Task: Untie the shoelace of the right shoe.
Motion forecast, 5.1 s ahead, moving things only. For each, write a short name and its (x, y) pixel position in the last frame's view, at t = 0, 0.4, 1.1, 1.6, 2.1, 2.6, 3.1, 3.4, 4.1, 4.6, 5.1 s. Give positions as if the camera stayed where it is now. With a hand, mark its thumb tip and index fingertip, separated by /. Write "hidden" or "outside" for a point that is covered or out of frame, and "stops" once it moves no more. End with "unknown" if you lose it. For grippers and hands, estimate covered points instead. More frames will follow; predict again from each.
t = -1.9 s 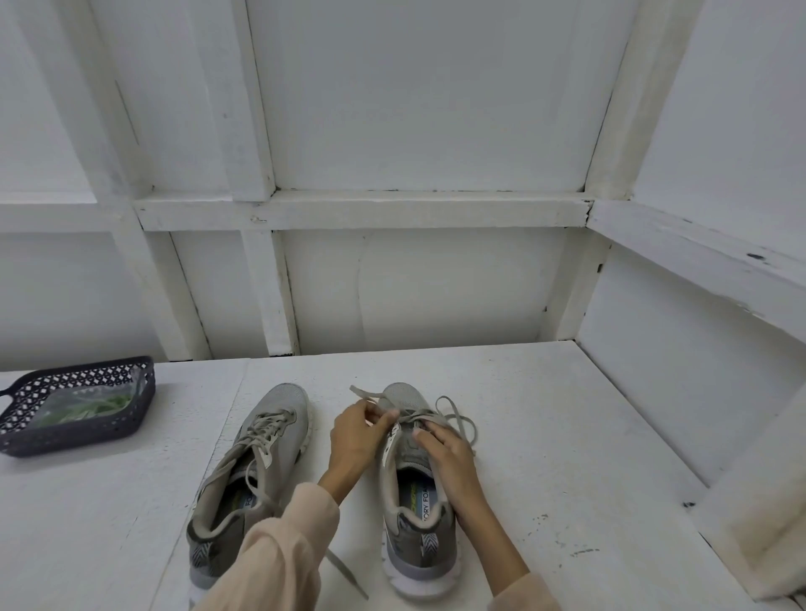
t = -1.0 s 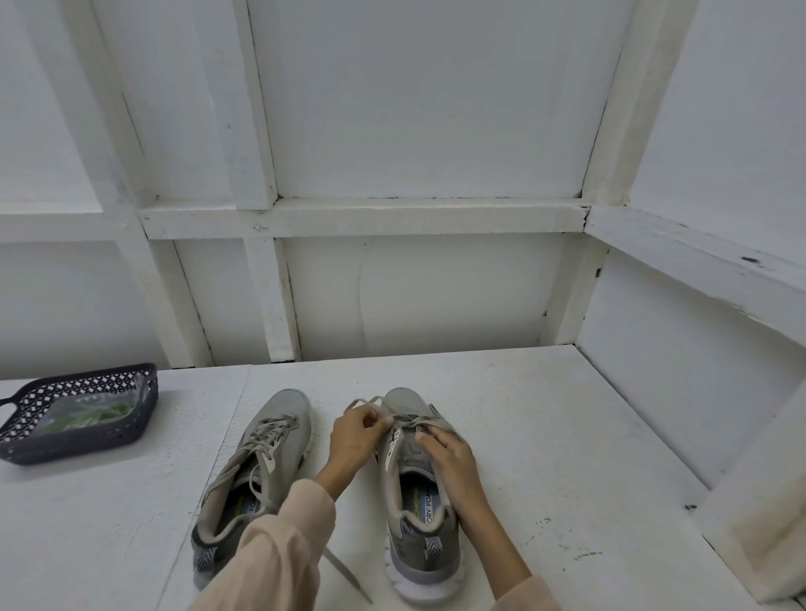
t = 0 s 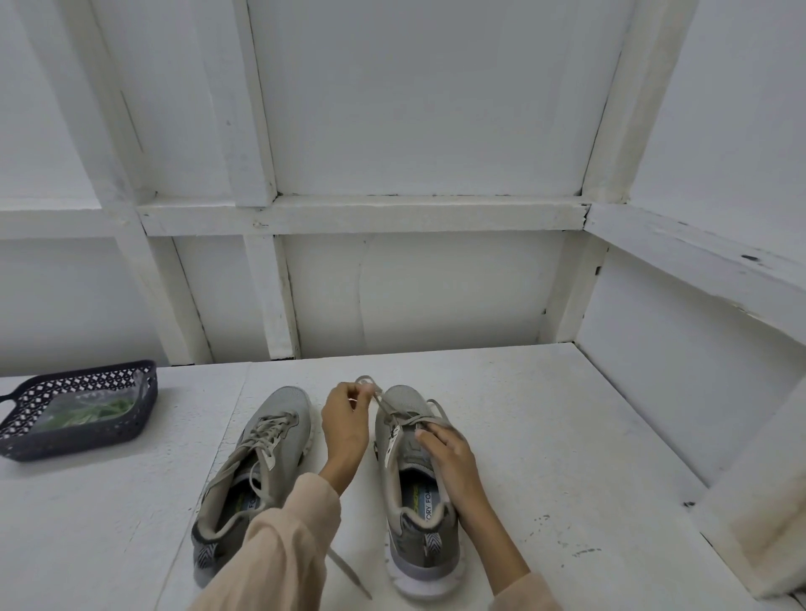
grey shoelace: (395, 409) (394, 406) (401, 410) (401, 411) (405, 409) (414, 406) (417, 403) (419, 403) (413, 409) (430, 408) (427, 408)
left hand: (369, 382)/(367, 393) (362, 380)/(363, 387) (390, 423)/(361, 417) (412, 446)/(398, 417) (412, 440)/(388, 408) (404, 442)/(389, 406) (409, 438)/(391, 406) (405, 441)/(390, 405) (409, 441)/(393, 410) stops
right hand: (418, 431)/(408, 426) (418, 433)/(410, 428) (429, 404)/(424, 397) (426, 400)/(430, 407) (426, 396)/(429, 402) (438, 396)/(432, 400) (437, 393)/(437, 400) (438, 396)/(435, 399) (423, 410)/(432, 417) (448, 383)/(448, 394) (431, 385)/(438, 407)

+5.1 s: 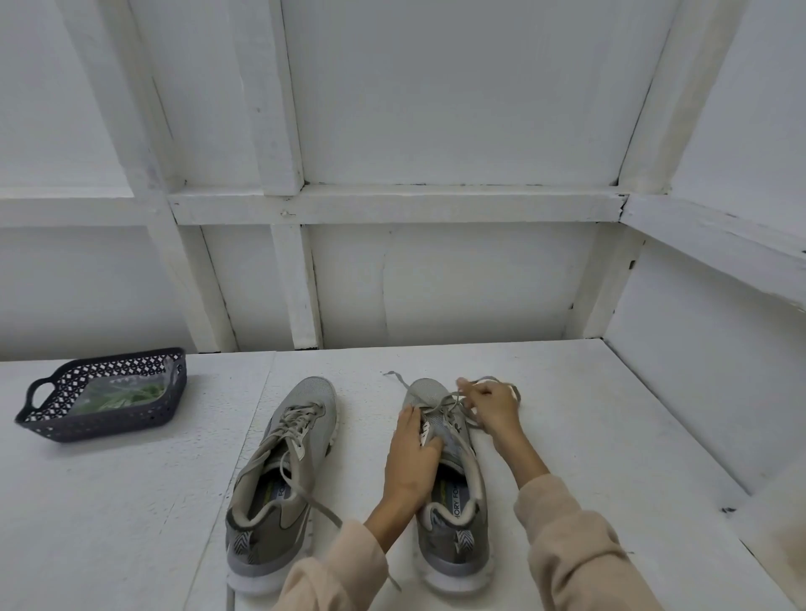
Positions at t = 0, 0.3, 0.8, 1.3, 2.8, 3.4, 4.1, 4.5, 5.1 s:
grey shoelace: (453, 402) (460, 402) (475, 398) (472, 399) (463, 405) (460, 403) (460, 405) (447, 404) (451, 406)
left hand: (437, 437)/(423, 404) (437, 438)/(422, 403) (436, 435)/(420, 404) (424, 398)/(434, 419) (410, 383)/(408, 393) (419, 390)/(408, 399) (416, 400)/(414, 408) (383, 358)/(383, 363) (417, 396)/(409, 400)
right hand: (458, 379)/(465, 401) (478, 375)/(478, 391) (444, 394)/(457, 408) (468, 394)/(461, 400) (433, 429)/(443, 408) (433, 429)/(443, 407) (429, 434)/(441, 407) (440, 441)/(445, 411) (448, 450)/(443, 411)

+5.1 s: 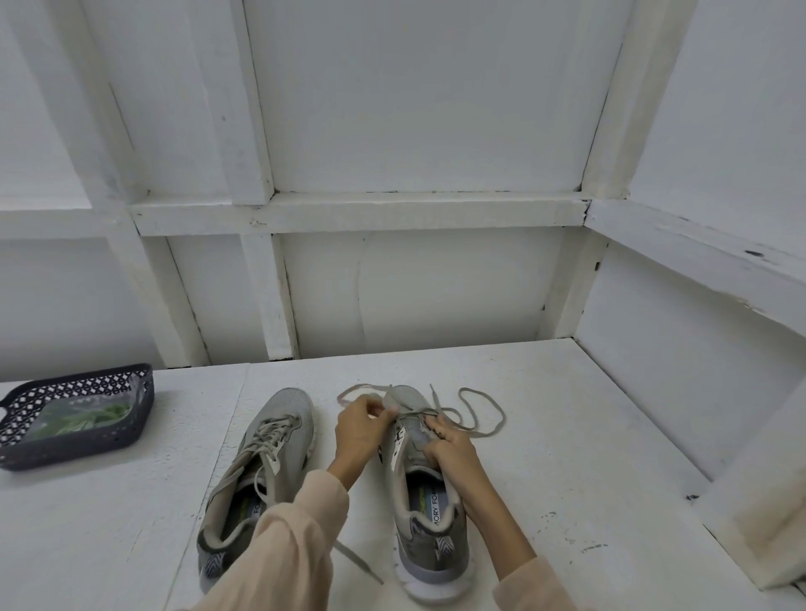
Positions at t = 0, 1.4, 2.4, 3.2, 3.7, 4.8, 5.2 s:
grey shoelace: (428, 411) (411, 405) (450, 418) (387, 392) (376, 410) (374, 410) (347, 402)
left hand: (395, 403)/(387, 407) (374, 369)/(378, 379) (364, 351)/(384, 345) (412, 388)/(443, 402) (408, 379)/(432, 384) (408, 417)/(447, 381) (365, 399)/(403, 348)
right hand: (426, 455)/(421, 417) (424, 452)/(423, 415) (360, 398)/(352, 397) (398, 354)/(397, 361) (385, 407)/(384, 411) (394, 408)/(395, 404) (366, 447)/(358, 443)

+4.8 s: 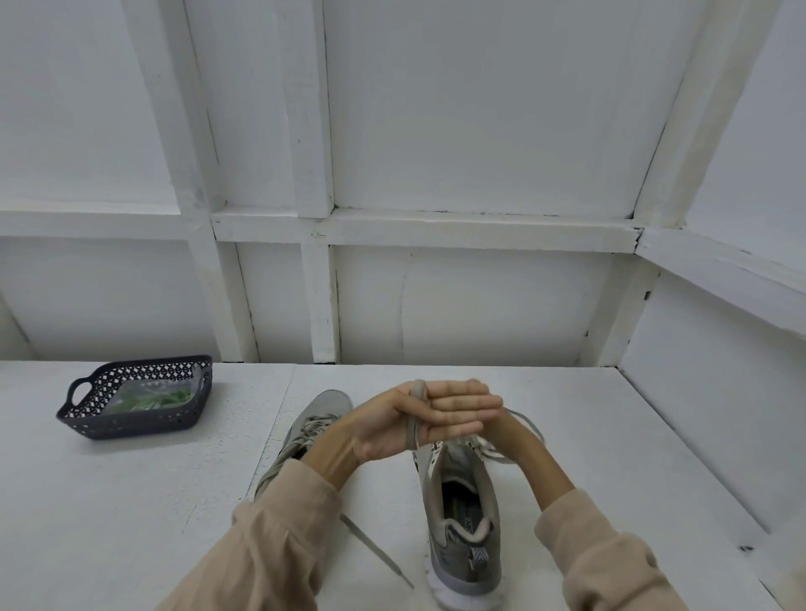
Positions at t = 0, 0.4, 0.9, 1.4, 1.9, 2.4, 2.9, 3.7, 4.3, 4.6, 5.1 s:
grey shoelace: (417, 416) (393, 405) (407, 413) (413, 405) (395, 398) (400, 381) (413, 413) (406, 387) (411, 380) (401, 391) (402, 420)
left hand: (451, 425)/(490, 395) (409, 404)/(448, 359) (424, 358)/(474, 393) (410, 322)/(487, 388) (405, 327)/(457, 390) (389, 297)/(471, 352) (425, 338)/(481, 420) (409, 320)/(469, 377) (399, 301)/(474, 349) (406, 322)/(465, 386) (440, 377)/(469, 425)
right hand: (435, 417)/(437, 412) (410, 449)/(402, 445) (414, 381)/(411, 385) (408, 402)/(399, 405) (415, 394)/(415, 408) (409, 435)/(400, 439) (419, 357)/(422, 371) (419, 381)/(439, 398) (411, 421)/(407, 438) (412, 394)/(411, 413) (411, 380)/(404, 388)

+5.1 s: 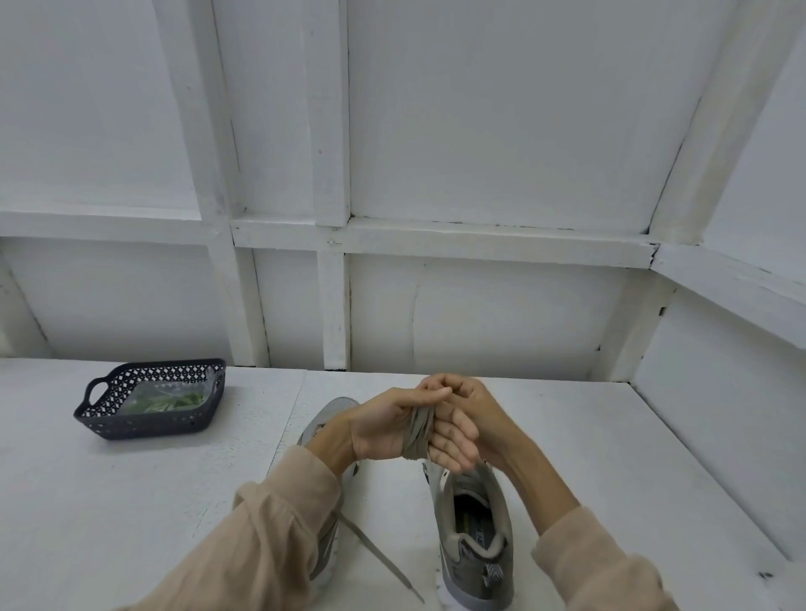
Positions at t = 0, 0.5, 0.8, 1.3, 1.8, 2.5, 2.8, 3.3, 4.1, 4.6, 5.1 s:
grey shoelace: (418, 431) (423, 434) (420, 437) (430, 426) (438, 422) (446, 430) (455, 435) (457, 429) (447, 430) (439, 423) (444, 417)
left hand: (457, 389)/(486, 438) (457, 391)/(460, 427) (459, 402)/(451, 434) (462, 398)/(448, 435) (469, 400)/(449, 432) (449, 398)/(462, 429) (456, 406)/(472, 433) (443, 399)/(442, 422) (431, 395)/(417, 418) (455, 407)/(447, 434) (449, 397)/(437, 416)
right hand: (426, 391)/(420, 398) (443, 409)/(430, 410) (448, 402)/(443, 422) (456, 371)/(442, 407) (468, 374)/(458, 418) (459, 380)/(462, 419) (457, 394)/(468, 426) (452, 385)/(446, 421) (452, 404)/(436, 414) (444, 404)/(439, 421) (439, 425)/(442, 427)

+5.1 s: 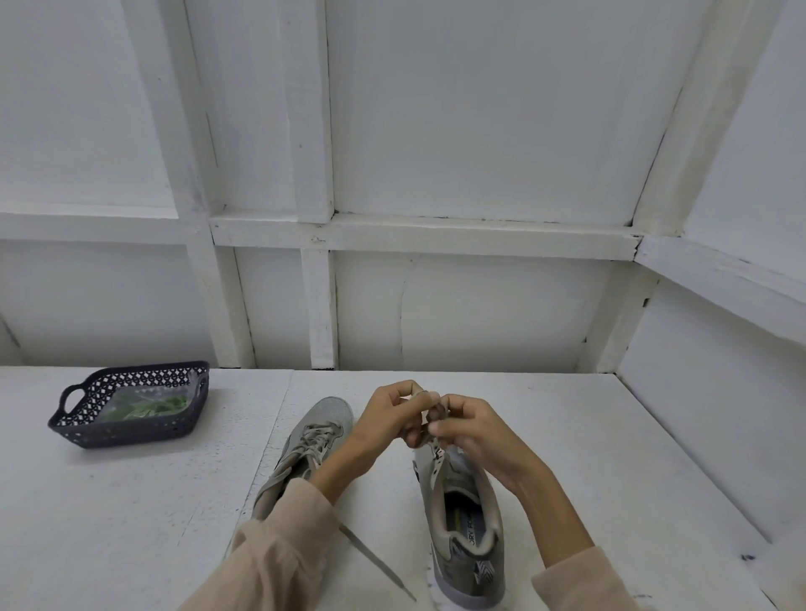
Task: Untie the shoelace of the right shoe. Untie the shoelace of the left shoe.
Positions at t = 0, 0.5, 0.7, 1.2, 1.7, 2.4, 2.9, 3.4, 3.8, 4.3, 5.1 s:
grey shoelace: (432, 416) (447, 408) (461, 411) (557, 431) (573, 499) stops
grey shoelace: (314, 446) (314, 446) (314, 446) (314, 446) (314, 446) (308, 448) (304, 445) (313, 445) (312, 445) (320, 447) (332, 447)
left hand: (437, 395)/(426, 415) (446, 385)/(427, 410) (459, 385)/(449, 409) (545, 427)/(533, 417) (554, 477)/(546, 455) (282, 456)/(295, 444) (298, 467)/(288, 452) (299, 456)/(306, 427) (298, 457)/(309, 427) (298, 457)/(306, 431) (285, 449)/(296, 432)
right hand: (428, 424)/(431, 426) (442, 405)/(448, 415) (458, 402)/(455, 418) (573, 429)/(558, 425) (592, 483)/(584, 484) (314, 464)/(320, 460) (322, 441)/(323, 445) (329, 441)/(333, 440) (317, 454)/(327, 454) (323, 453)/(332, 459) (360, 419)/(369, 425)

